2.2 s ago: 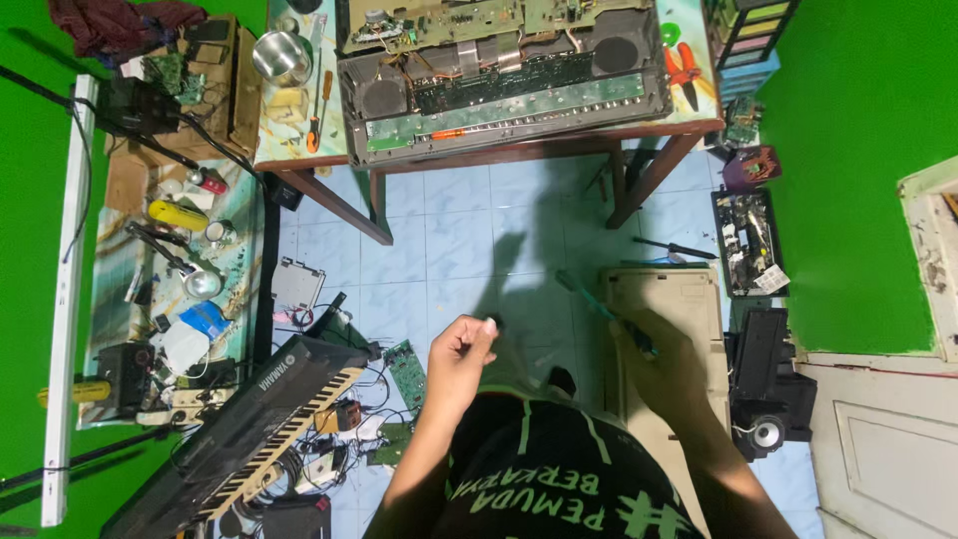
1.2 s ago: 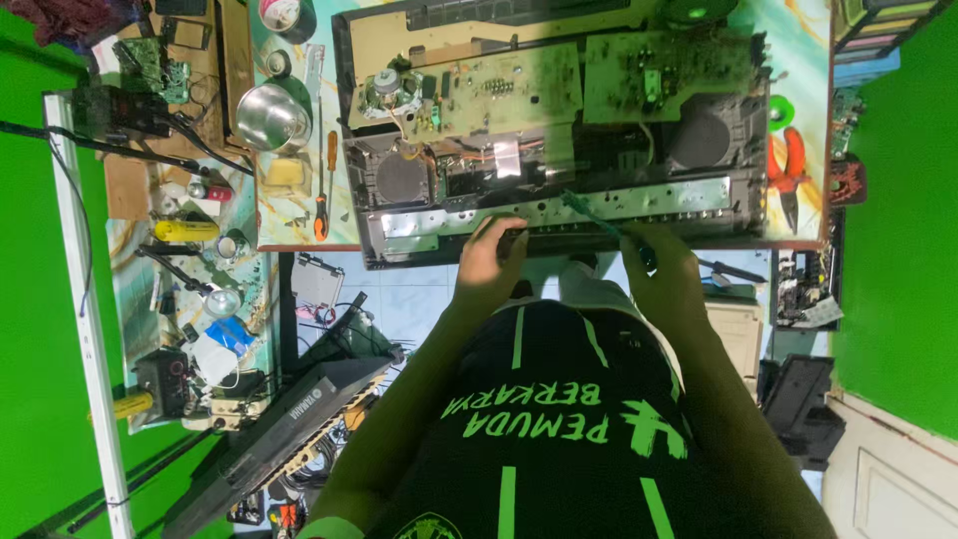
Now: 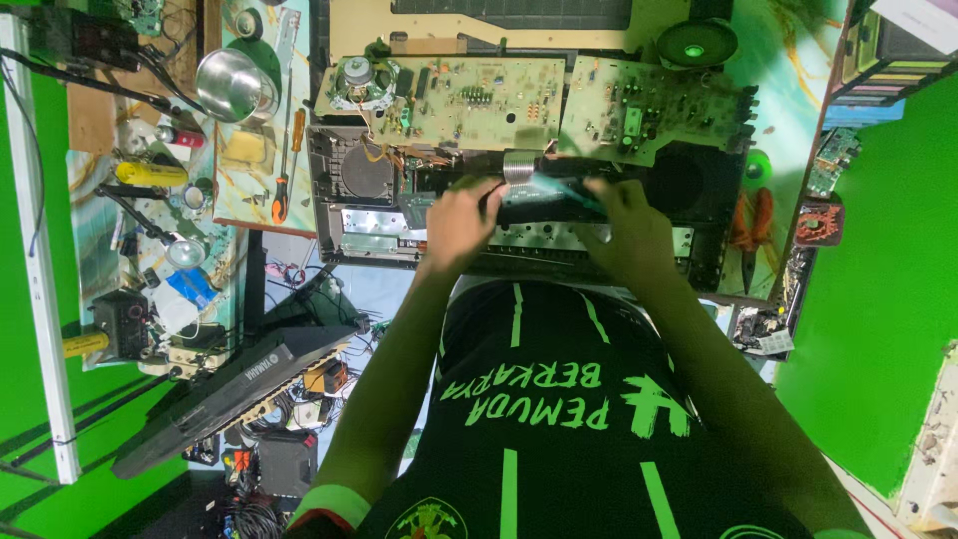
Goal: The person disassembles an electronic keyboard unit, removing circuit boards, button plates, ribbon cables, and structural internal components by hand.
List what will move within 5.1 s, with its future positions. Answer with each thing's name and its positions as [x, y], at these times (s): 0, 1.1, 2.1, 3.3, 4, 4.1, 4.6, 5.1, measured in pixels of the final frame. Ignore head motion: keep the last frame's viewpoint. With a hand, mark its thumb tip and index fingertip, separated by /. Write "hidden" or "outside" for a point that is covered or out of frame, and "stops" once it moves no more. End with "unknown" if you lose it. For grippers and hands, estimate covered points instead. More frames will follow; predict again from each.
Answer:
teal toothbrush: [576, 193] [548, 192] [485, 191] [614, 188] [639, 177] [613, 183] [534, 202] [569, 118]
long green and brown circuit board: [524, 201] [516, 192] [539, 197] [502, 179] [498, 167] [499, 166] [520, 182] [511, 169]
left hand: [504, 190]/[499, 182] [486, 210]/[506, 222] [510, 230]/[521, 230] [468, 198]/[465, 210] [462, 186]/[460, 195] [462, 188]/[465, 191] [479, 197]/[480, 191] [473, 173]/[478, 176]
right hand: [576, 232]/[590, 183] [577, 230]/[552, 194] [516, 227]/[490, 194] [632, 229]/[623, 188] [648, 217]/[647, 179] [630, 236]/[624, 191] [551, 235]/[567, 191] [588, 164]/[607, 130]

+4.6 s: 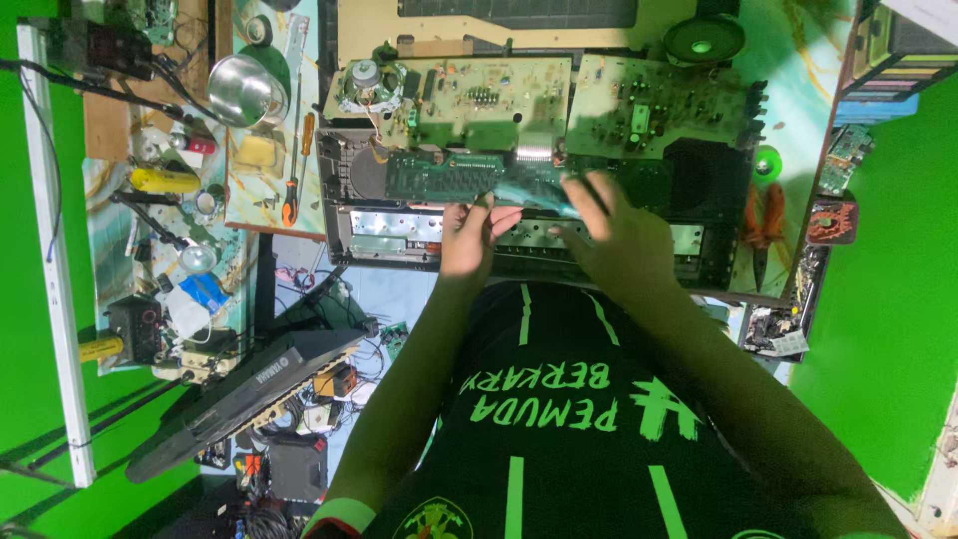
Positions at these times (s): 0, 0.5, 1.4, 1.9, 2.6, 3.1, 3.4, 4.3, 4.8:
teal toothbrush: [542, 201] [576, 115] [568, 172] [596, 155] [557, 182] [544, 171] [541, 175] [460, 159] [527, 162]
long green and brown circuit board: [527, 181] [519, 167] [521, 161] [522, 152] [523, 156] [524, 163] [523, 171] [547, 178] [523, 162]
left hand: [486, 197]/[487, 192] [480, 173]/[485, 176] [477, 183]/[479, 177] [478, 178]/[494, 173] [474, 181]/[484, 175] [487, 178]/[498, 172] [488, 184]/[489, 169] [503, 190]/[499, 191] [466, 173]/[462, 165]
right hand: [559, 233]/[575, 189] [596, 160]/[614, 126] [595, 203]/[574, 170] [616, 214]/[610, 162] [580, 223]/[574, 179] [581, 212]/[560, 173] [577, 210]/[555, 172] [508, 203]/[474, 161] [564, 204]/[536, 166]

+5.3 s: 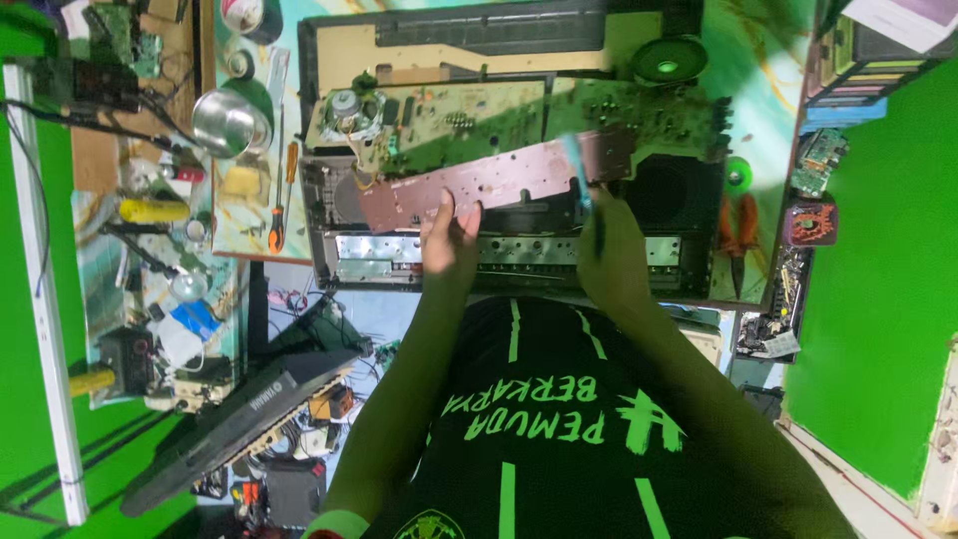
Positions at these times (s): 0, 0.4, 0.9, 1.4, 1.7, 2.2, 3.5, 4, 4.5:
teal toothbrush: [581, 180] [650, 156] [624, 168] [571, 206] [576, 184] [582, 176] hidden hidden hidden
long green and brown circuit board: [498, 180] [500, 191] [517, 204] [505, 203] [506, 205] [504, 204] [502, 194] [502, 217] [514, 235]
left hand: [444, 200]/[446, 190] [448, 195]/[459, 212] [557, 176]/[546, 156] [532, 155]/[533, 155] [532, 149]/[533, 155] [526, 150]/[529, 157] [541, 155]/[539, 150] [539, 206]/[552, 193] [553, 245]/[557, 221]
right hand: [589, 218]/[590, 191] [606, 179]/[607, 190] [594, 179]/[600, 167] [587, 234]/[608, 180] [598, 220]/[613, 172] [600, 221]/[588, 187] [573, 273]/[562, 247] [555, 281]/[550, 263] [592, 259]/[582, 237]

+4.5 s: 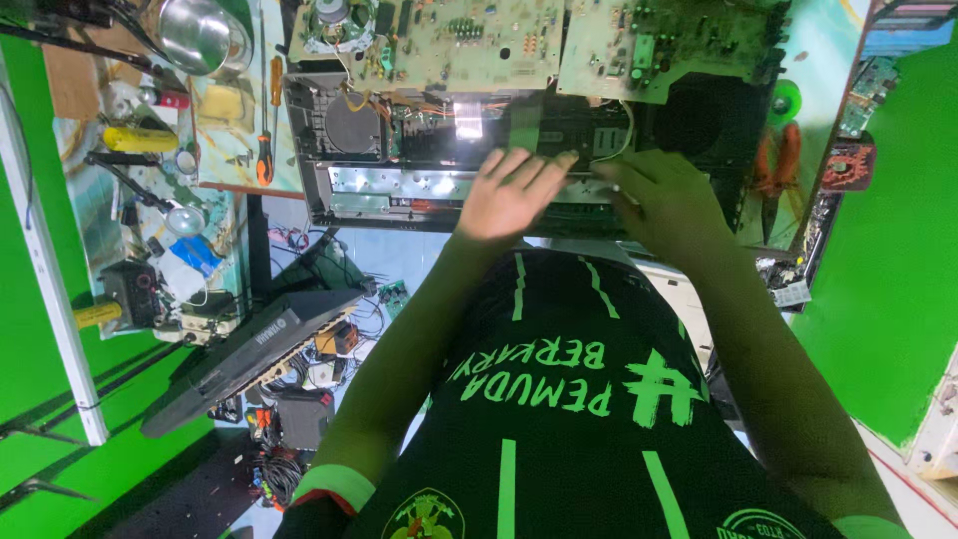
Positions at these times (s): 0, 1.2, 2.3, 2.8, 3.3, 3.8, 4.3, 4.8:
long green and brown circuit board: [524, 168] [535, 176] [536, 150] [519, 145] [519, 147] [520, 152] [527, 164] [535, 177]
left hand: [566, 180]/[572, 153] [419, 166]/[423, 166] [387, 161]/[408, 154] [377, 133]/[400, 149] [383, 124]/[403, 139] [391, 143]/[410, 152] [376, 171]/[404, 165] [422, 181]/[414, 170]
right hand: [609, 196]/[600, 171] [668, 156]/[664, 143] [704, 132]/[659, 138] [656, 135]/[651, 179] [654, 134]/[640, 160] [649, 141]/[646, 141] [666, 142]/[628, 155] [652, 165]/[661, 129]

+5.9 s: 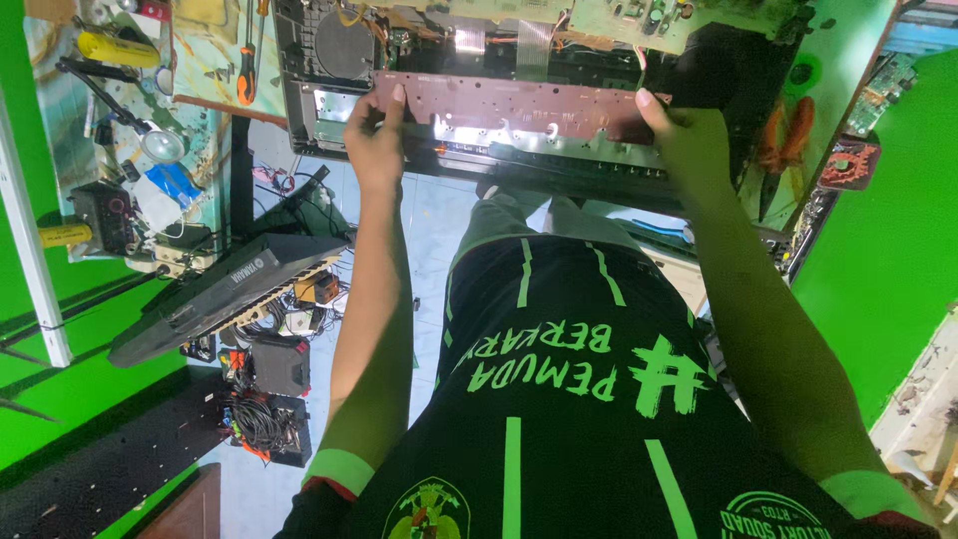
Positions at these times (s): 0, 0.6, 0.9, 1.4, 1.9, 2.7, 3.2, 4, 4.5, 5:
long green and brown circuit board: [521, 111] [528, 101] [529, 103] [536, 114] [537, 98] [533, 91] [547, 95] [551, 92] [541, 97] [548, 91]
left hand: [398, 88]/[398, 97] [417, 89]/[407, 83] [380, 82]/[401, 96] [408, 110]/[404, 90] [404, 89]/[403, 83] [402, 92]/[403, 73] [419, 86]/[415, 69] [424, 79]/[422, 65] [411, 103]/[408, 85] [419, 91]/[404, 70]
right hand: [640, 99]/[651, 143] [636, 85]/[649, 113] [670, 80]/[644, 107] [655, 122]/[657, 99] [664, 102]/[661, 93] [654, 85]/[691, 55] [661, 99]/[670, 87] [676, 100]/[673, 82] [663, 98]/[659, 85] [670, 98]/[670, 79]

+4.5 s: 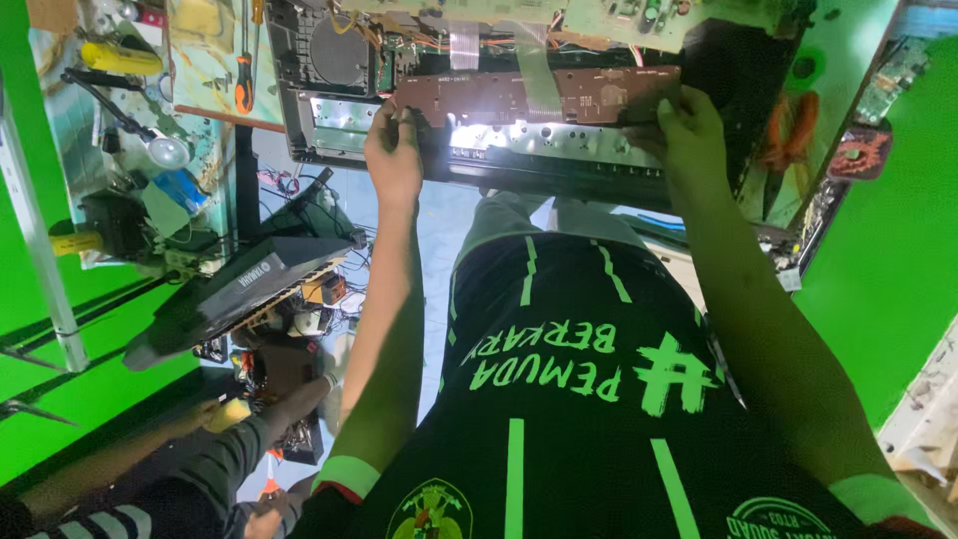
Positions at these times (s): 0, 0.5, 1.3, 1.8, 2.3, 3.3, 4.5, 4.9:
long green and brown circuit board: [539, 97] [545, 91] [540, 99] [558, 140] [576, 102] [599, 48] outside [611, 13]
left hand: [408, 107]/[404, 89] [416, 95]/[400, 74] [401, 84]/[406, 89] [414, 106]/[387, 88] [440, 118]/[447, 125] [505, 149]/[505, 174] [527, 80]/[526, 66] [537, 59]/[544, 35]
right hand: [662, 94]/[659, 81] [669, 95]/[670, 75] [676, 99]/[687, 84] [687, 81]/[679, 100] [732, 61]/[726, 78] [701, 2]/outside [588, 6]/outside [568, 93]/[579, 61]

